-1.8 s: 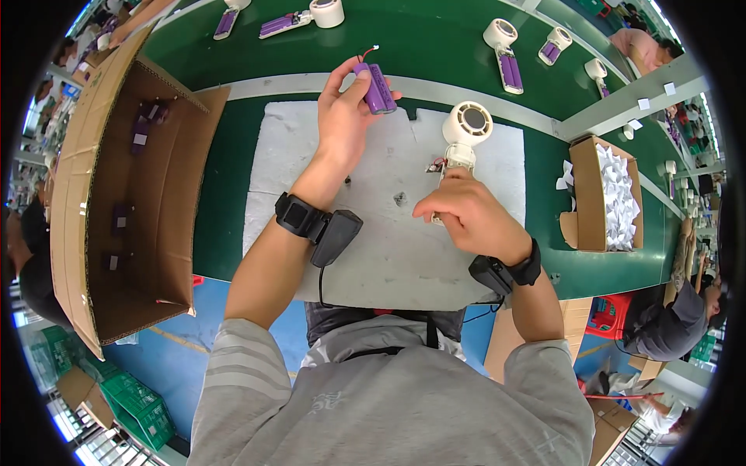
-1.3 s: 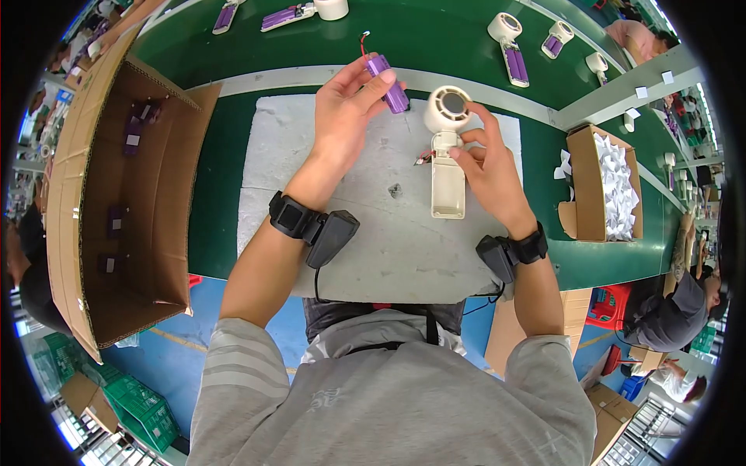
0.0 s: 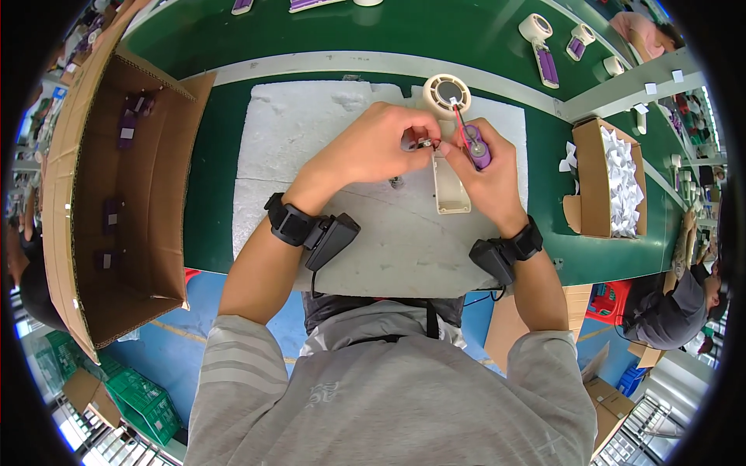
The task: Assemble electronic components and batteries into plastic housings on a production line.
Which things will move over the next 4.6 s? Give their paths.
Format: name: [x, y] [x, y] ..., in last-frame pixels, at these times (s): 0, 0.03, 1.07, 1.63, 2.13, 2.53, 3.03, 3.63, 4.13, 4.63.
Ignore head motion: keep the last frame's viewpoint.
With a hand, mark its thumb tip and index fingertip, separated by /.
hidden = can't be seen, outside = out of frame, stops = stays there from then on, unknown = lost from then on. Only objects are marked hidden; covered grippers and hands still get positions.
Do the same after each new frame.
purple battery pack: [476, 146] [474, 147] [452, 163] [493, 142] [483, 154] [478, 159] [472, 159] [470, 159] stops
left hand: [426, 153]/[429, 140] [426, 154]/[429, 141] [418, 156]/[430, 148] [425, 157]/[424, 147] [443, 137]/[433, 143] [437, 129]/[431, 139] [427, 137]/[430, 139] [422, 152]/[434, 140] stops
right hand: [445, 150]/[454, 135] [442, 150]/[452, 136] [434, 167]/[438, 148] [462, 134]/[461, 124] [455, 139]/[451, 134] [446, 146]/[447, 142] [441, 152]/[439, 143] [437, 155]/[438, 147] stops

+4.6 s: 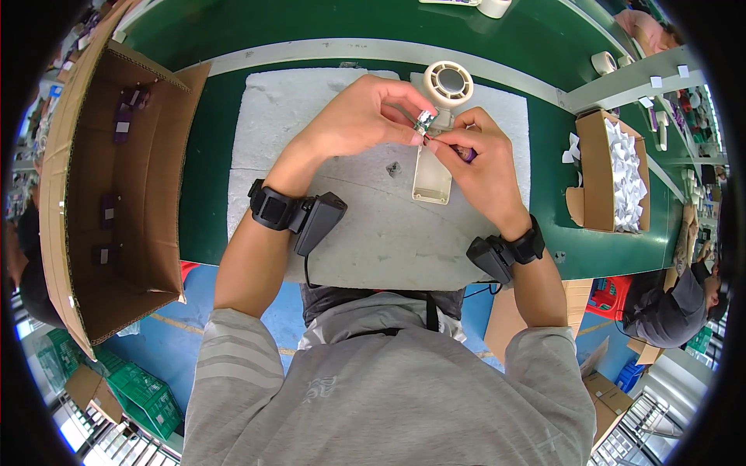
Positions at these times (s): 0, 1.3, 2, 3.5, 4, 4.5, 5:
purple battery pack: [466, 150] [470, 142] [474, 152] [478, 147] [481, 179] [464, 148] [461, 146]
white handheld fan housing: [441, 130] [440, 135] [442, 136] [441, 135] [443, 135] [427, 124] [426, 124]
left hand: [417, 140]/[434, 116] [423, 134]/[431, 119] [420, 146]/[440, 126] [420, 136]/[447, 121] [420, 132]/[449, 127] [410, 133]/[433, 118] [414, 132]/[435, 116]
right hand: [434, 146]/[434, 137] [439, 134]/[444, 110] [448, 145]/[448, 128] [450, 136]/[456, 120] [450, 158]/[450, 141] [473, 144]/[483, 125] [470, 149]/[477, 146]

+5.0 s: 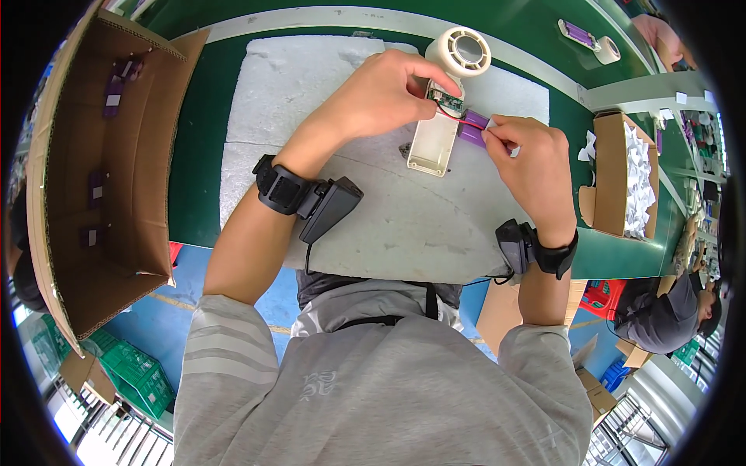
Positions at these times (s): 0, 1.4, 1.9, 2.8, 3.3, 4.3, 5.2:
purple battery pack: [479, 132] [480, 133] [477, 125] [484, 127] [477, 169] [439, 161] [438, 144]
right hand: [489, 136]/[497, 133] [492, 139]/[497, 137] [491, 131]/[497, 135] [520, 133]/[519, 100] [478, 171]/[455, 107] [438, 199]/[445, 125] [436, 182]/[444, 138]

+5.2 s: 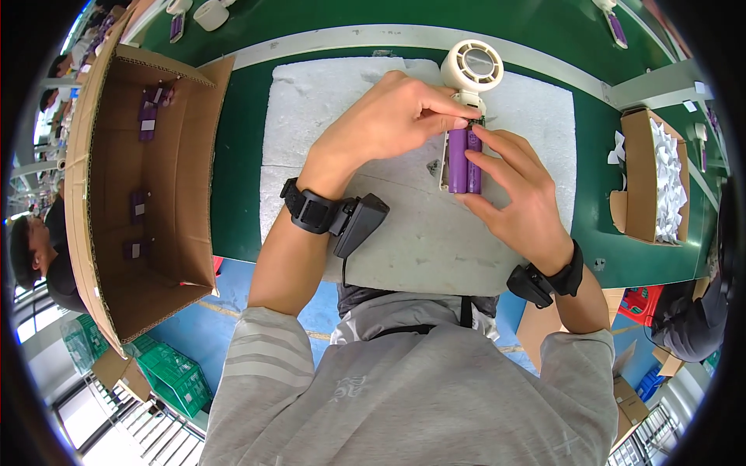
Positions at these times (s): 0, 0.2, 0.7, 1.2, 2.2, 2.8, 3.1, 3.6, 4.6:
purple battery pack: [465, 160] [466, 161] [464, 161] [475, 151] [457, 151] [455, 148] [455, 150] [464, 151] [569, 2]
white handheld fan housing: [467, 118] [468, 119] [467, 117] [476, 111] [461, 113] [460, 111] [462, 111] [471, 115] outside
white handheld fan housing: [217, 10] [217, 10] [217, 10] [217, 10] [217, 10] [217, 10] [217, 10] [217, 10] outside
left hand: [457, 124]/[472, 111] [458, 128]/[469, 113] [453, 131]/[471, 112] [464, 153]/[473, 115] [457, 153]/[471, 113] [457, 152]/[472, 112] [461, 149]/[475, 111] [458, 151]/[473, 113] [422, 29]/[409, 14]
right hand: [465, 196]/[469, 153] [467, 198]/[471, 157] [467, 190]/[479, 163] [466, 188]/[492, 159] [469, 190]/[488, 161] [463, 184]/[482, 146] [463, 184]/[477, 128] [462, 190]/[467, 134] outside

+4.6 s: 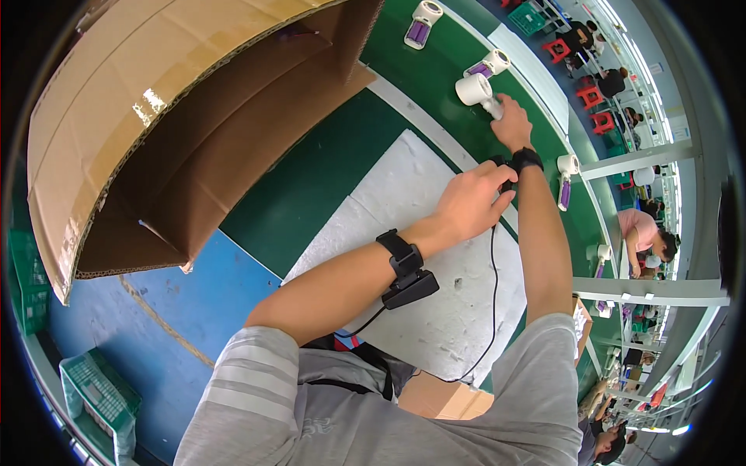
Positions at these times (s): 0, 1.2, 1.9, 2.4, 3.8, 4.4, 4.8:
white handheld fan housing: [486, 100] [475, 266] [480, 283] [493, 271] stops
purple battery pack: hidden [240, 34] [522, 286] [499, 276] [478, 285] [502, 295] [495, 292]
left hand: [511, 195]/[512, 181] [290, 37]/[288, 30] [534, 269]/[539, 263] [466, 277]/[472, 257] [460, 260]/[474, 263] [469, 272]/[471, 265] [484, 269]/[481, 262]
right hand: [497, 122]/[498, 100] [470, 272]/[467, 268] [496, 275]/[530, 267] [483, 267]/[495, 267] [467, 274]/[480, 273] [489, 280]/[495, 272] [483, 274]/[486, 267]

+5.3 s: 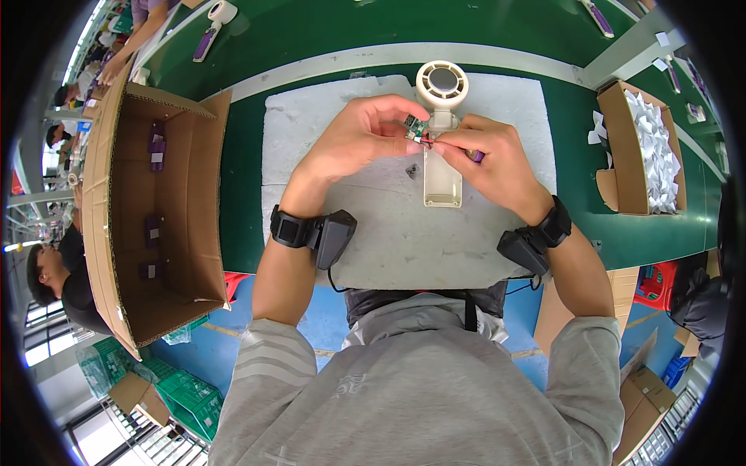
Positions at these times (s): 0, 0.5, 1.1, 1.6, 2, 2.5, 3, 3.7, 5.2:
purple battery pack: [476, 154] [477, 151] [473, 144] [470, 145] [476, 142] [477, 140] [483, 138] [483, 145] [484, 146]
left hand: [419, 148]/[429, 120] [419, 147]/[421, 115] [420, 145]/[433, 115] [415, 142]/[432, 123] [424, 140]/[436, 121] [423, 138]/[438, 124] [433, 154]/[439, 121] [436, 148]/[440, 124] [440, 151]/[437, 126]
right hand: [442, 150]/[438, 141] [443, 143]/[439, 137] [449, 138]/[447, 120] [440, 144]/[446, 118] [442, 140]/[447, 112] [444, 135]/[445, 110] [451, 134]/[452, 115] [452, 138]/[453, 124] [456, 138]/[457, 125]

